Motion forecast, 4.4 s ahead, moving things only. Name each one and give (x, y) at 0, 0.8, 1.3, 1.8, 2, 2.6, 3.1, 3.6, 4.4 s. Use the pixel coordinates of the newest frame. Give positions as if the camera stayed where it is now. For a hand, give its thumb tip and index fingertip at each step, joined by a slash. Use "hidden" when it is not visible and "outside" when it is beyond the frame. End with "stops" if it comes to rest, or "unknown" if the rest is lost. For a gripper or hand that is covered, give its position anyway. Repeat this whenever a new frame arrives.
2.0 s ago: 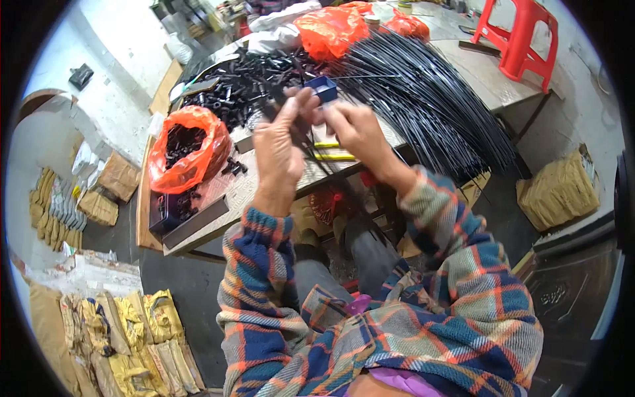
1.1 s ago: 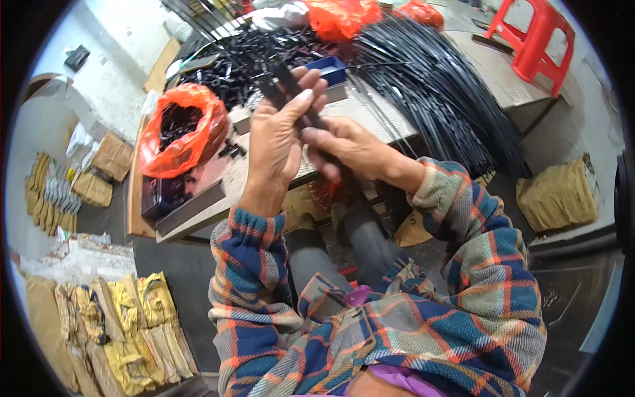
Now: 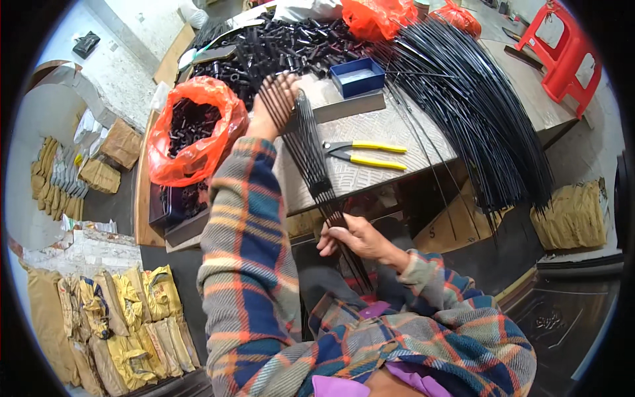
bundle of black umbrella ribs: (317, 184) (320, 200) (328, 195) (324, 197) (322, 200) stops
left hand: (278, 102)/(280, 87) (338, 207)/(330, 165) (320, 198)/(333, 167) (316, 191)/(325, 159) (310, 187)/(320, 157) (308, 188)/(319, 159) (308, 188)/(322, 159) (321, 192)/(327, 158) (337, 204)/(325, 158)
right hand: (328, 234)/(320, 236) (400, 171)/(395, 174) (366, 77)/(368, 73) (361, 62)/(359, 60) (327, 79)/(324, 76) (328, 101)/(322, 100) (327, 96)/(318, 99) (314, 99)/(310, 99) (317, 88)/(314, 86)

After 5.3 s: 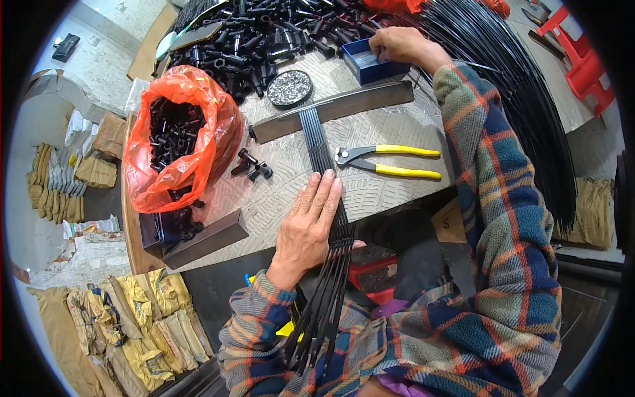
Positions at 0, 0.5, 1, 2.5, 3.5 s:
bundle of black umbrella ribs: (339, 238) (341, 237) (340, 238) (341, 220) (338, 291)
thin silver wire: hidden (319, 101) (312, 104) (303, 103) hidden
left hand: (361, 241)/(337, 182) (361, 238)/(336, 182) (358, 239)/(333, 182) (335, 211)/(340, 178) (352, 262)/(359, 215)
right hand: (383, 54)/(380, 50) (340, 84)/(329, 83) (345, 89)/(332, 89) (381, 47)/(379, 45) (415, 230)/(376, 263)

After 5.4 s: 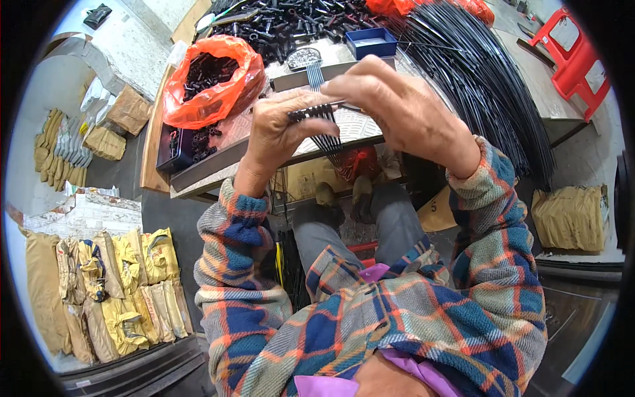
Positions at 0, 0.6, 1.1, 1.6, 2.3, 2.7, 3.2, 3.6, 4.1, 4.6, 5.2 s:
bundle of black umbrella ribs: (325, 139) (324, 138) (342, 163) (408, 219) (355, 215) (354, 243) (364, 257) (365, 261) (346, 253) (343, 257) (362, 273)
thin silver wire: hidden hidden (304, 78) (324, 129) (343, 181) (334, 235) (326, 204) (345, 198) (330, 195) (325, 191) (345, 197)
thin silver wire: (334, 103) hidden hidden hidden (326, 178) (326, 186) (327, 198) (339, 193) (324, 193) (319, 187) (339, 191)
black plastic umbrella notch hub: hidden hidden hidden hidden hidden hidden hidden hidden hidden (313, 87) (343, 163)
left hand: (337, 134)/(335, 99) (335, 138)/(330, 112) (338, 152)/(350, 129) (348, 200)/(325, 185) (376, 240)/(373, 236) (358, 244)/(372, 233) (352, 206)/(360, 193) (352, 205)/(360, 198) (335, 199)/(343, 196) (332, 195)/(342, 192) (329, 205)/(342, 201)
right hand: (356, 104)/(330, 87) (333, 112)/(312, 91) (419, 220)/(402, 211) (521, 281)/(524, 264) (360, 246)/(356, 239) (377, 250)/(359, 237) (358, 194)/(355, 189) (366, 103)/(365, 90) (306, 41)/(303, 35) (289, 76)/(298, 79) (346, 157)/(338, 154)

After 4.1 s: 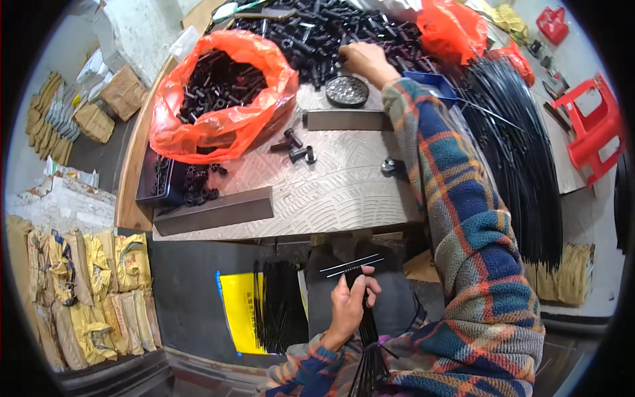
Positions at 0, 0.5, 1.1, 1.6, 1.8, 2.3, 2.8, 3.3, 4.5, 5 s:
bundle of black umbrella ribs: (368, 332) (365, 337) (385, 355) (406, 355) (407, 355) (405, 355) (401, 356) (400, 358) (400, 358) (405, 359)
thin silver wire: (355, 267) (354, 264) (380, 279) (411, 289) (414, 290) (416, 292) (414, 293) (412, 295) (391, 297) (387, 302)
thin silver wire: (349, 263) (347, 259) (376, 273) (408, 282) (411, 283) (408, 287) (410, 287) (407, 289) (388, 292) (386, 296)
black plastic umbrella notch hub: hidden (368, 141) (399, 254) (415, 281) (415, 278) (411, 276) (400, 287) (399, 294) (377, 294) (365, 300)
black plastic umbrella runner: hidden hidden (431, 238) (433, 257) (434, 263) (435, 279) (413, 263) (412, 268) (409, 307) (408, 313)
left hand: (363, 274)/(369, 269) (362, 272)/(371, 267) (363, 288)/(375, 283) (396, 296)/(401, 293) (394, 294)/(403, 295) (397, 305)/(397, 296) (399, 307)/(388, 294) (397, 309)/(386, 296) (378, 314)/(367, 298) (371, 317)/(358, 305)
right hand: (348, 67)/(346, 60) (342, 118)/(350, 124) (405, 251)/(393, 242) (420, 267)/(410, 263) (414, 268)/(408, 265) (406, 266)/(409, 266) (389, 284)/(398, 276) (385, 292)/(404, 280) (385, 317)/(381, 307) (383, 322)/(381, 309)

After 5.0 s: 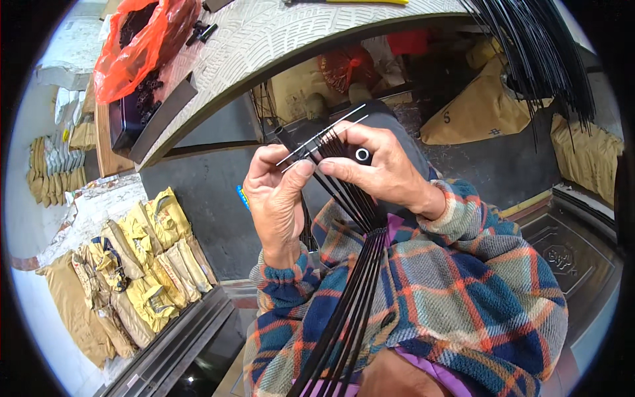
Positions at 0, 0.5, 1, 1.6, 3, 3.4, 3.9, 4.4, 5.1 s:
bundle of black umbrella ribs: (375, 228) (376, 228) (373, 228) (370, 229) (378, 241) (378, 239) (377, 239) (372, 243) (378, 241)
thin silver wire: (325, 143) (321, 145) (315, 148) (332, 130) (358, 137) (354, 134) (346, 136) (338, 145) (338, 144)
thin silver wire: (320, 134) (319, 139) (314, 139) (329, 124) (355, 128) (352, 127) (343, 131) (333, 140) (335, 137)
black plastic umbrella notch hub: (291, 145) (289, 141) (286, 146) (309, 126) (338, 129) (334, 129) (332, 133) (325, 142) (316, 150)
black plastic umbrella runner: (363, 155) (354, 160) (359, 158) (399, 110) (323, 87) (318, 90) (314, 94) (302, 98) (294, 113)
left hand: (306, 166)/(285, 154) (296, 164)/(289, 142) (294, 169)/(283, 145) (315, 149)/(306, 121) (341, 149)/(331, 123) (337, 149)/(327, 124) (337, 150)/(323, 121) (330, 159)/(320, 132) (319, 167)/(309, 140)
right hand: (324, 171)/(319, 153) (319, 173)/(312, 155) (317, 171)/(312, 156) (382, 67)/(367, 47) (310, 102)/(309, 79) (303, 119)/(308, 79) (302, 128)/(309, 73) (309, 145)/(293, 50) (330, 157)/(348, 94)

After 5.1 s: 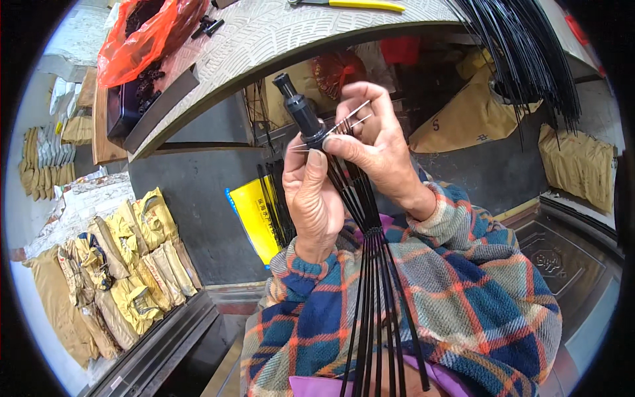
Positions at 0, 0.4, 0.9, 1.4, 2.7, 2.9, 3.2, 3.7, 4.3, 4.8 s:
bundle of black umbrella ribs: (372, 228) (373, 225) (372, 226) (372, 225) (268, 184) (272, 185) (275, 186) (271, 188) (267, 189) (271, 199)
thin silver wire: (335, 134) (313, 150) (306, 147) (304, 151) (264, 149) (265, 149) hidden hidden hidden hidden
thin silver wire: (332, 128) (312, 136) (303, 139) (300, 143) (259, 148) (261, 146) (263, 158) (263, 164) (261, 175) (268, 175)
black plastic umbrella notch hub: (315, 139) (291, 147) (282, 155) (281, 161) (245, 163) (249, 164) (248, 162) (247, 170) (247, 176) (251, 188)
black plastic umbrella runner: (296, 103) (267, 118) (258, 130) (256, 134) (213, 151) (217, 153) (215, 152) (215, 162) (213, 171) (219, 183)
left hand: (317, 155)/(307, 130) (285, 162)/(291, 135) (276, 166)/(287, 137) (276, 171)/(284, 136) (237, 174)/(228, 157) (244, 176)/(233, 157) (235, 174)/(238, 150) (242, 180)/(238, 164) (234, 191)/(242, 161) (237, 204)/(245, 171)
right hand: (327, 145)/(345, 90) (319, 154)/(315, 148) (307, 166)/(302, 152) (305, 170)/(294, 161) (267, 169)/(268, 158) (266, 171)/(267, 163) (267, 176)/(273, 159) (271, 181)/(270, 168) (276, 190)/(277, 172) (278, 193)/(274, 178)

